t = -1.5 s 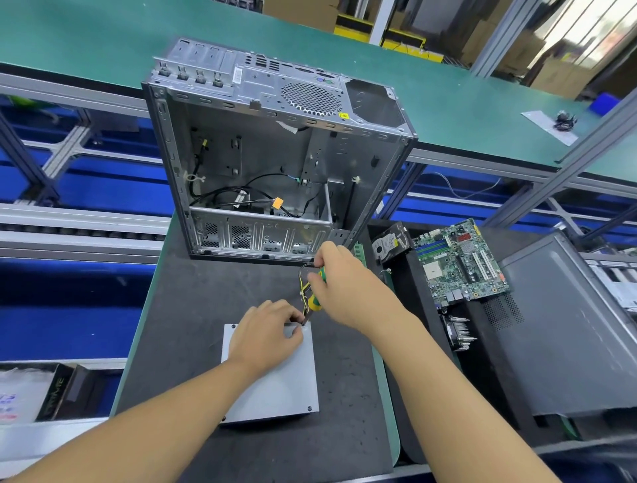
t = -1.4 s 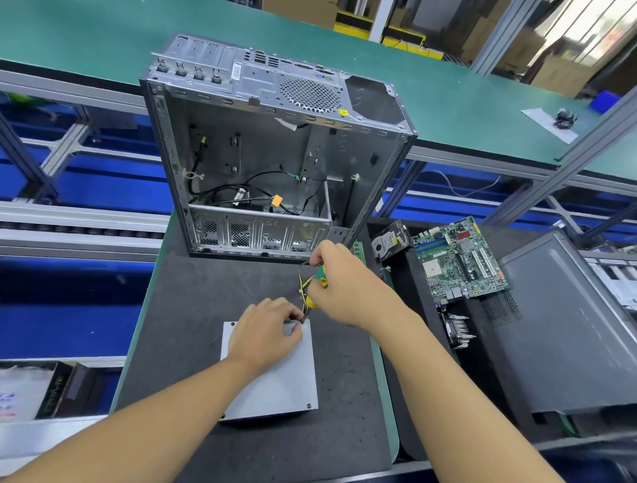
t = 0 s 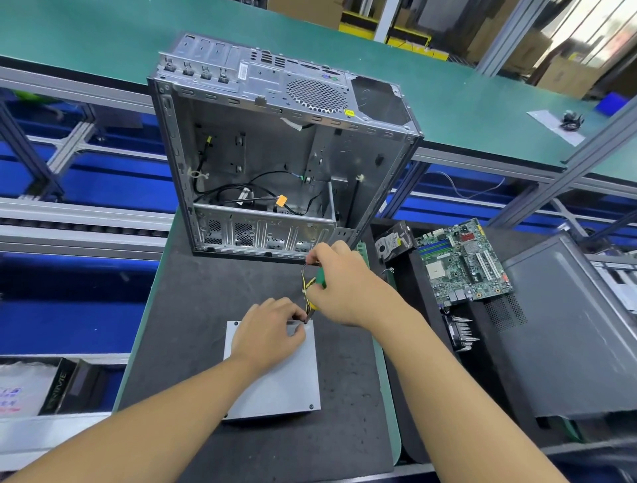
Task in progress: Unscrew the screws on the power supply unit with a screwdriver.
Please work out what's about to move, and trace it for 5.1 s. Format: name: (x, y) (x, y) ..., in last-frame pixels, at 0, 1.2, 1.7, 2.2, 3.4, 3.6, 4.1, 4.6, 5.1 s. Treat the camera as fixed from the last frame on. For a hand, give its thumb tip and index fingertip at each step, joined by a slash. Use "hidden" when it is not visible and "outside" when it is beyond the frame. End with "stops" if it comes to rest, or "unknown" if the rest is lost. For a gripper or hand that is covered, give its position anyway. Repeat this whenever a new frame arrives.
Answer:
right hand: (312, 283)/(309, 262) (307, 270)/(333, 256) (310, 282)/(320, 265) (317, 284)/(313, 272) (319, 271)/(316, 265) (320, 291)/(308, 273) (319, 278)/(313, 269) (315, 270)/(316, 261) (314, 270)/(311, 261)

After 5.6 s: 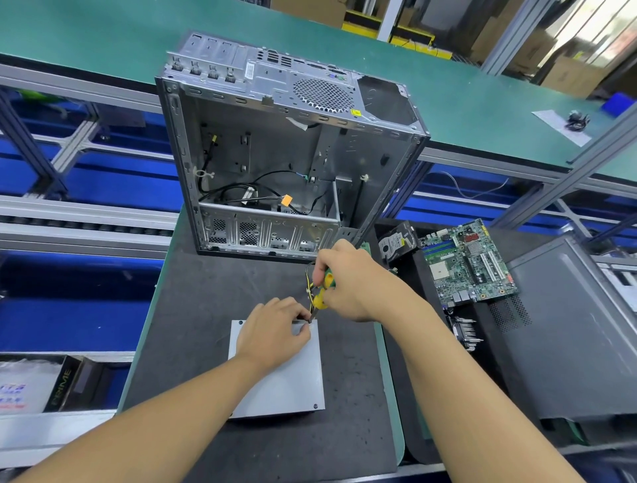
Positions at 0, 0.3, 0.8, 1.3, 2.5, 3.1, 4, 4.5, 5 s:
green and yellow screwdriver: (321, 296) (320, 298) (319, 294) (321, 289) (322, 290) (323, 293) (333, 295) (333, 293) (373, 285)
small dark screw: hidden hidden hidden hidden hidden (312, 319) (312, 320) (312, 320) (330, 309)
left hand: (303, 322)/(307, 321) (304, 321)/(306, 321) (304, 323)/(306, 323) (305, 322)/(305, 325) (304, 324)/(302, 328) (310, 317)/(307, 320) (307, 324)/(308, 324) (307, 321)/(305, 320) (324, 317)/(325, 314)
right hand: (329, 290)/(316, 284) (306, 264)/(319, 262) (309, 276)/(323, 267) (316, 286)/(320, 272) (312, 287)/(315, 267) (333, 289)/(316, 275) (340, 292)/(327, 279) (342, 290)/(328, 277) (379, 283)/(377, 268)

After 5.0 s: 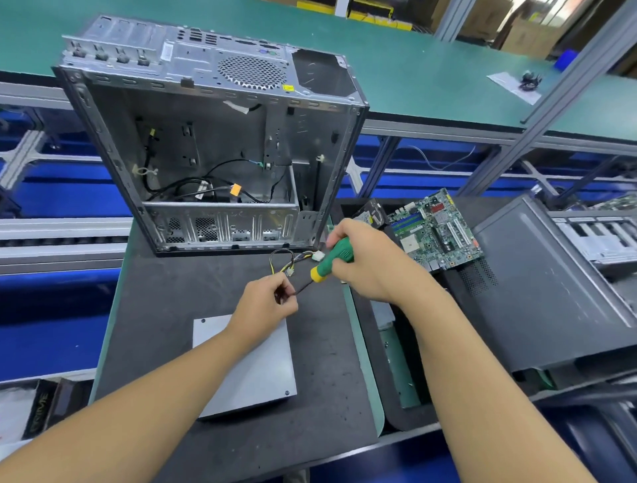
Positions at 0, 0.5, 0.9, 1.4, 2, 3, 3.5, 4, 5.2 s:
green and yellow screwdriver: (326, 265) (442, 302) (454, 315) (347, 264) (227, 278) (193, 285) (188, 294) stops
left hand: (290, 303)/(289, 301) (390, 332)/(389, 337) (398, 326)/(399, 325) (279, 282)/(290, 287) (200, 328)/(207, 320) (200, 328)/(205, 317) (207, 330)/(207, 321) stops
right hand: (332, 262)/(328, 247) (451, 300)/(472, 306) (456, 311)/(474, 313) (359, 240)/(364, 251) (224, 252)/(236, 259) (180, 278)/(183, 263) (183, 280)/(183, 279) (161, 266)/(173, 263) (170, 260)/(183, 256)

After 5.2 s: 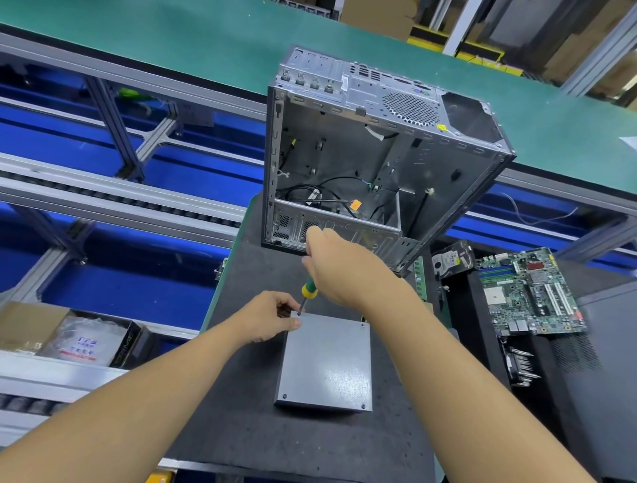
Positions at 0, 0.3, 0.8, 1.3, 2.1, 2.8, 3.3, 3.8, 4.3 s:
right hand: (306, 255)/(317, 254) (306, 272)/(310, 260) (307, 276)/(308, 260) (313, 282)/(309, 262) (300, 256)/(315, 252) (312, 269)/(308, 260) (313, 267)/(309, 258) (308, 258)/(311, 258) (302, 256)/(310, 255)

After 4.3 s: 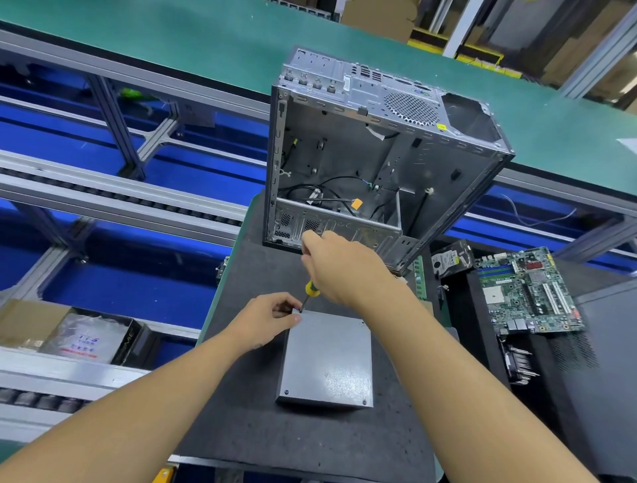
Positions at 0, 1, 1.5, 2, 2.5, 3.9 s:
right hand: (305, 252)/(312, 252) (306, 253)/(322, 252) (301, 254)/(323, 253) (307, 263)/(327, 261) (310, 282)/(313, 263) (319, 261)/(313, 261)

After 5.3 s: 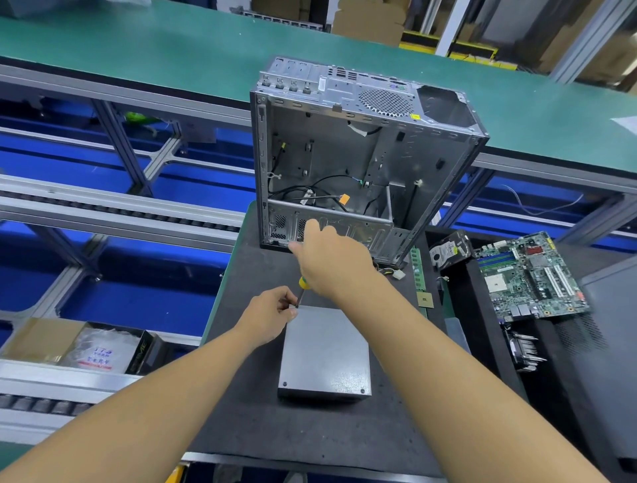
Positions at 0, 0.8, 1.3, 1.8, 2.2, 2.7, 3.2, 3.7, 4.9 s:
green and yellow screwdriver: (304, 283) (301, 285) (301, 282) (301, 281) (302, 280) (301, 279) (305, 265) (398, 238) (502, 370)
left hand: (292, 309)/(295, 309) (293, 309)/(295, 309) (292, 309)/(293, 309) (296, 308)/(294, 311) (295, 311)/(295, 311) (294, 310)/(294, 310) (297, 304)/(297, 306) (336, 294)/(339, 286) (444, 342)/(449, 348)
right hand: (298, 243)/(314, 243) (304, 266)/(298, 253) (300, 259)/(299, 249) (305, 257)/(303, 247) (288, 247)/(302, 242) (287, 244)/(296, 239) (301, 255)/(305, 242) (388, 246)/(385, 241) (502, 374)/(491, 367)

